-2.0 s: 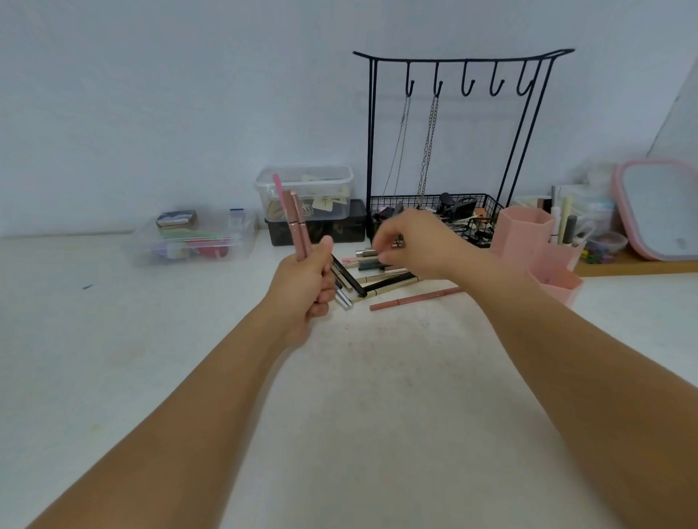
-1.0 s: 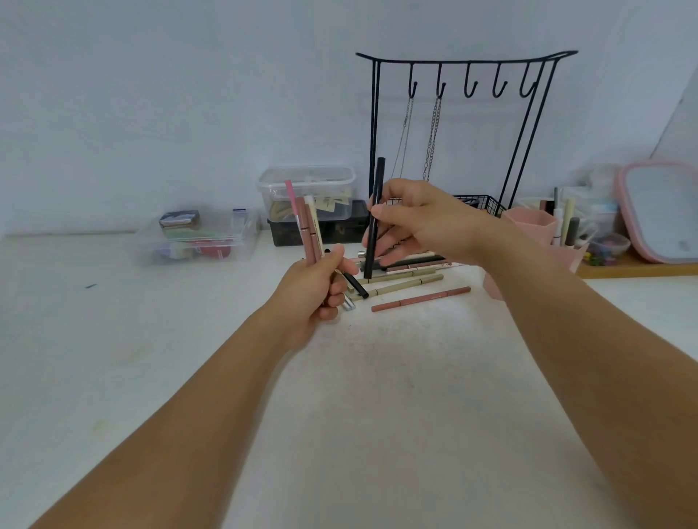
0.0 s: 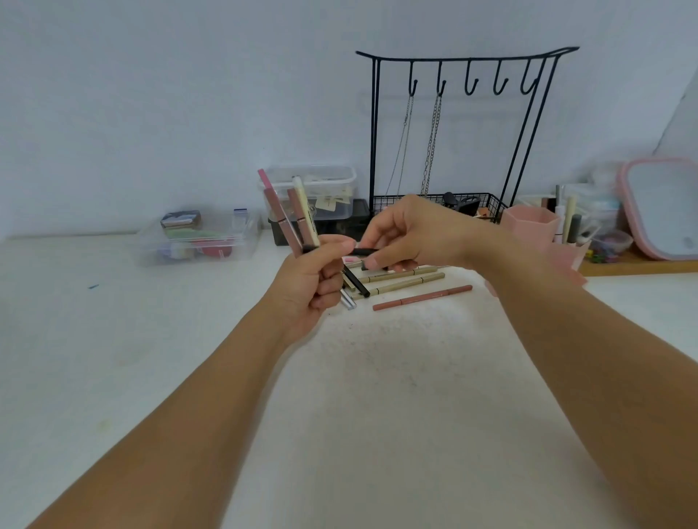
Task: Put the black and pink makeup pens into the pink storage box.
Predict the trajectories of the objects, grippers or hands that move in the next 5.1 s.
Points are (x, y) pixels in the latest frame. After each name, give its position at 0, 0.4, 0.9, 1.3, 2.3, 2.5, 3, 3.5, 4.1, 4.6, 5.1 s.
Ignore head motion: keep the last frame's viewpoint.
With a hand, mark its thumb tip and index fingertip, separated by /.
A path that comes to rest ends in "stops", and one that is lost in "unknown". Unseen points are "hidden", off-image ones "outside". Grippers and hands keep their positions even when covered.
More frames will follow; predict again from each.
bunch of pink and black makeup pens: (298, 227) (330, 231) (263, 221) (276, 233) (272, 233) (272, 226) (224, 234) (264, 229) (290, 233) (305, 240) (261, 230)
black makeup pen: (358, 252) (374, 238) (270, 218) (284, 231) (278, 229) (283, 221) hidden hidden hidden hidden hidden
black makeup pen: (353, 279) (353, 279) (353, 279) (340, 271) (315, 223) (296, 252) hidden hidden hidden hidden hidden
slim silver makeup pen: (335, 292) (335, 292) (335, 292) (335, 292) (335, 292) (335, 292) (278, 308) (319, 273) (322, 231) (310, 243) (256, 217)
silver makeup pen: (347, 299) (347, 299) (347, 299) (347, 299) (347, 299) (347, 299) (347, 299) (347, 299) (347, 299) (347, 299) (324, 282)
left hand: (354, 248)/(348, 248) (365, 245)/(376, 265) (302, 231)/(286, 257) (309, 247)/(301, 267) (309, 221)/(322, 241) (306, 230)/(309, 247) (254, 246)/(254, 246) (295, 230)/(287, 260) (325, 230)/(333, 257) (335, 237)/(344, 270) (299, 242)/(290, 255)
right hand: (367, 264)/(361, 258) (384, 217)/(379, 200) (354, 272)/(375, 277) (367, 281)/(384, 288) (372, 233)/(367, 233) (320, 269)/(320, 263) (299, 317)/(304, 323) (337, 282)/(338, 286) (330, 264)/(331, 260) (333, 270)/(333, 280) (334, 302)/(354, 302)

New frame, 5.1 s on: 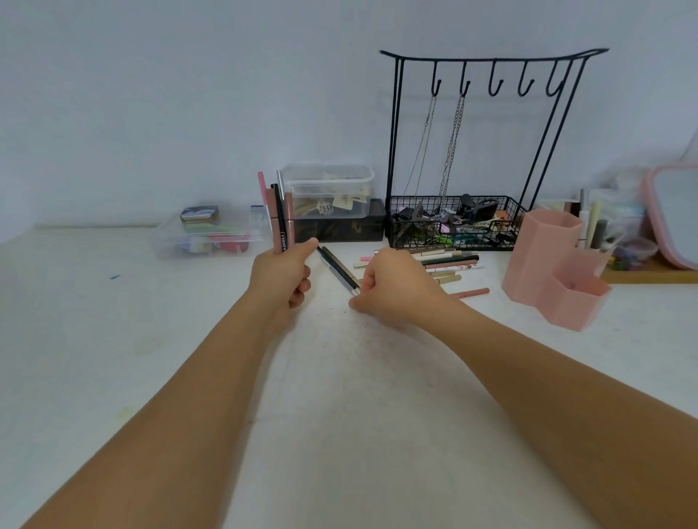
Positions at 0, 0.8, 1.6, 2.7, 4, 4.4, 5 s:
bunch of pink and black makeup pens: (280, 227) (298, 230) (281, 230) (313, 231) (324, 233) (329, 234) (331, 233)
silver makeup pen: (342, 280) (317, 214) (290, 217) (326, 216) (346, 220) (355, 219) (358, 221)
dark blue makeup pen: (339, 268) hidden (336, 267) (359, 212) (334, 218) (341, 218) (343, 221)
left hand: (317, 240)/(307, 252) (321, 216)/(334, 258) (321, 232)/(314, 255) (358, 226)/(356, 247) (360, 243)/(347, 259) stops
right hand: (350, 300)/(369, 301) (331, 254)/(327, 268) (335, 299)/(346, 293) (358, 239)/(354, 245) (426, 264)/(417, 266) stops

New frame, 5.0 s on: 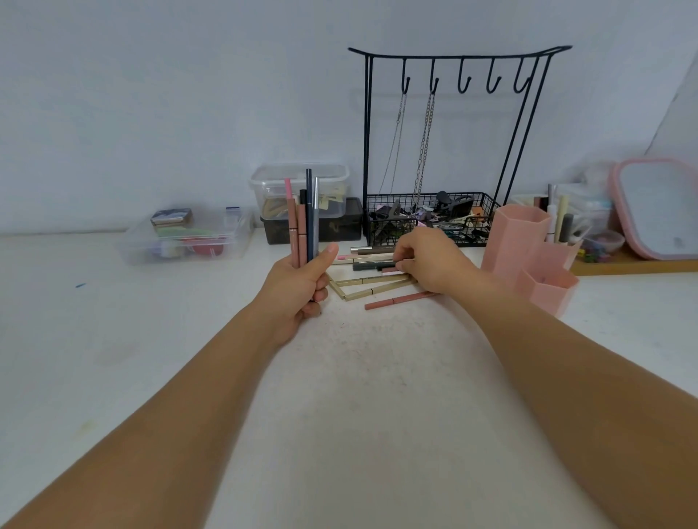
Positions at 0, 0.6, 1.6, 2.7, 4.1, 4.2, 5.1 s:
bunch of pink and black makeup pens: (303, 233) (322, 236) (309, 234) (317, 238) (304, 233) stops
dark blue makeup pen: (310, 220) (330, 223) (306, 220) (321, 235) (308, 227) stops
dark green makeup pen: (386, 265) (351, 234) (320, 223) hidden hidden hidden (314, 231)
pink makeup pen with black tip: (393, 269) (393, 269) (409, 265) (331, 236) (315, 224) (311, 225) hidden
black makeup pen: (405, 259) (405, 259) (405, 259) hidden (345, 217) (332, 223) (316, 237)
left hand: (338, 245)/(325, 262) (360, 247)/(357, 263) (345, 240)/(330, 267) (360, 267)/(354, 268) (344, 236)/(338, 257) (340, 233)/(339, 256) (345, 252)/(332, 258)
right hand: (400, 262)/(397, 263) (352, 239)/(352, 232) (445, 262)/(430, 261) (328, 261)/(334, 265) (357, 251)/(351, 245) (338, 259)/(330, 251) (406, 288)/(404, 280)

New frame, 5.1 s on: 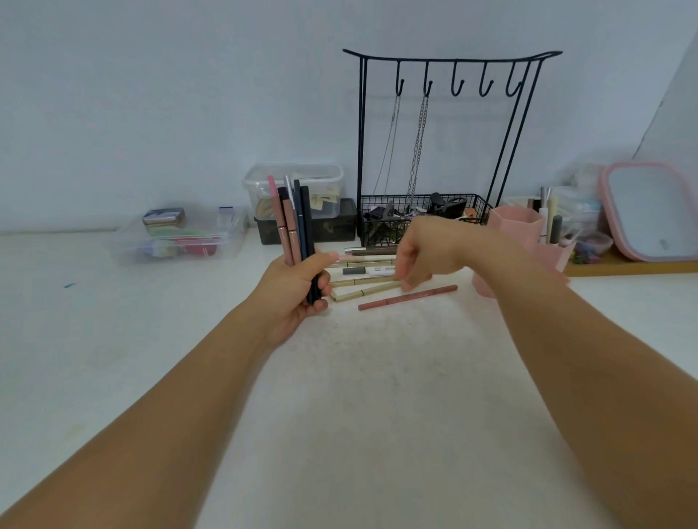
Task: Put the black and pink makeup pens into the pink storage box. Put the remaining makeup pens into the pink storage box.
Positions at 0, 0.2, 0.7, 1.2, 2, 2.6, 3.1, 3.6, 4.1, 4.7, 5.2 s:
bunch of pink and black makeup pens: (297, 235) (308, 239) (305, 239) (300, 234) (340, 252) (414, 265) (512, 242) (559, 259) (565, 132) (499, 197) (503, 200)
white makeup pen: (384, 273) (389, 272) (400, 272) (340, 224) (359, 253) (430, 275) (529, 234) (566, 234) hidden hidden hidden
left hand: (339, 253)/(326, 259) (352, 259)/(342, 267) (347, 257)/(335, 265) (341, 239)/(338, 247) (359, 278)/(362, 277) (412, 334)/(416, 300) (422, 329)/(418, 310) (495, 281)/(461, 230) (487, 282)/(470, 238) (463, 279)/(464, 245) (460, 276)/(459, 245)
right hand: (400, 290)/(398, 282) (392, 306)/(391, 296) (445, 267)/(436, 267) (356, 262)/(354, 259) (301, 260)/(312, 270) (376, 260)/(386, 268) (479, 242)/(487, 244) (540, 272)/(539, 272) (524, 126)/(538, 126) (477, 214)/(498, 211) (497, 204)/(520, 175)

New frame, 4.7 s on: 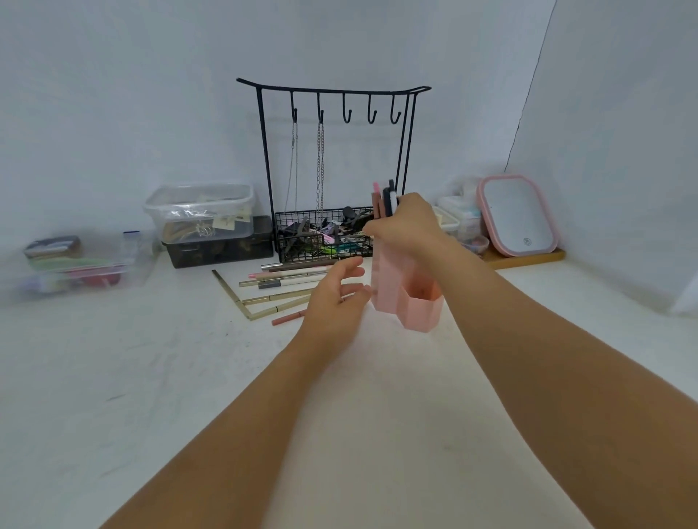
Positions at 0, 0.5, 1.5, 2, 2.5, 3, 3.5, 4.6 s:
dark brown makeup pen: (302, 264) (302, 264) (302, 264) (302, 264) (302, 268) (275, 251) (237, 259) (218, 263)
left hand: (363, 286)/(363, 256) (360, 284)/(358, 256) (241, 291)/(241, 279) (228, 282)/(233, 274) (234, 281)/(237, 275) (247, 258)/(241, 251) (243, 260)/(247, 287) (234, 263)/(238, 277)
right hand: (370, 228)/(386, 225) (375, 221)/(390, 196) (321, 267)/(314, 251) (325, 266)/(324, 257) (325, 270)/(323, 265) (300, 236)/(294, 229) (274, 253)/(268, 240) (350, 282)/(340, 280)

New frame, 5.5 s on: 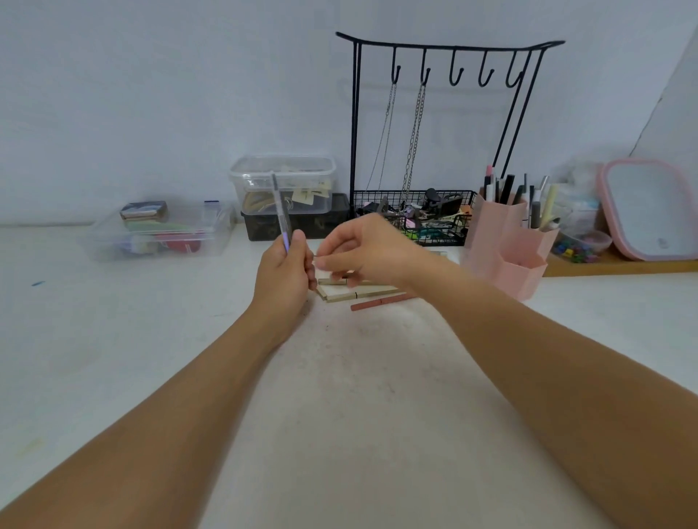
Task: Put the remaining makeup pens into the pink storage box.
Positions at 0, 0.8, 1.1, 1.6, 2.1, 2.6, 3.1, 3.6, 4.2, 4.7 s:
silver and lilac makeup pen: (282, 224) (283, 226) (283, 219) (306, 226) (280, 228) (272, 226) (270, 224) (262, 227) (281, 223) (290, 220)
white makeup pen with grey cap: hidden (381, 271) (367, 219) (316, 231) (284, 231) (282, 232) (276, 231) (269, 232) (291, 232) hidden
gold makeup pen: (344, 281) (344, 281) (344, 281) (344, 281) (372, 275) (364, 244) (300, 222) (282, 235) (304, 222) (307, 217)
gold makeup pen: (371, 292) (371, 292) (371, 292) (371, 292) (371, 292) (371, 292) (371, 292) (371, 292) (380, 289) (344, 219)
left hand: (297, 229)/(311, 256) (303, 231)/(304, 255) (306, 234)/(312, 253) (325, 250)/(329, 255) (303, 242)/(307, 249) (317, 231)/(295, 264) (325, 224)/(321, 250) (295, 225)/(302, 260) (319, 239)/(319, 262) (314, 216)/(331, 261)
right hand: (322, 266)/(323, 263) (388, 279)/(389, 271) (368, 225)/(363, 220) (320, 241)/(319, 241) (393, 281)/(391, 279) (385, 261)/(388, 263) (313, 260)/(308, 259) (342, 278)/(339, 269) (385, 300)/(386, 287) (343, 222)/(343, 226)

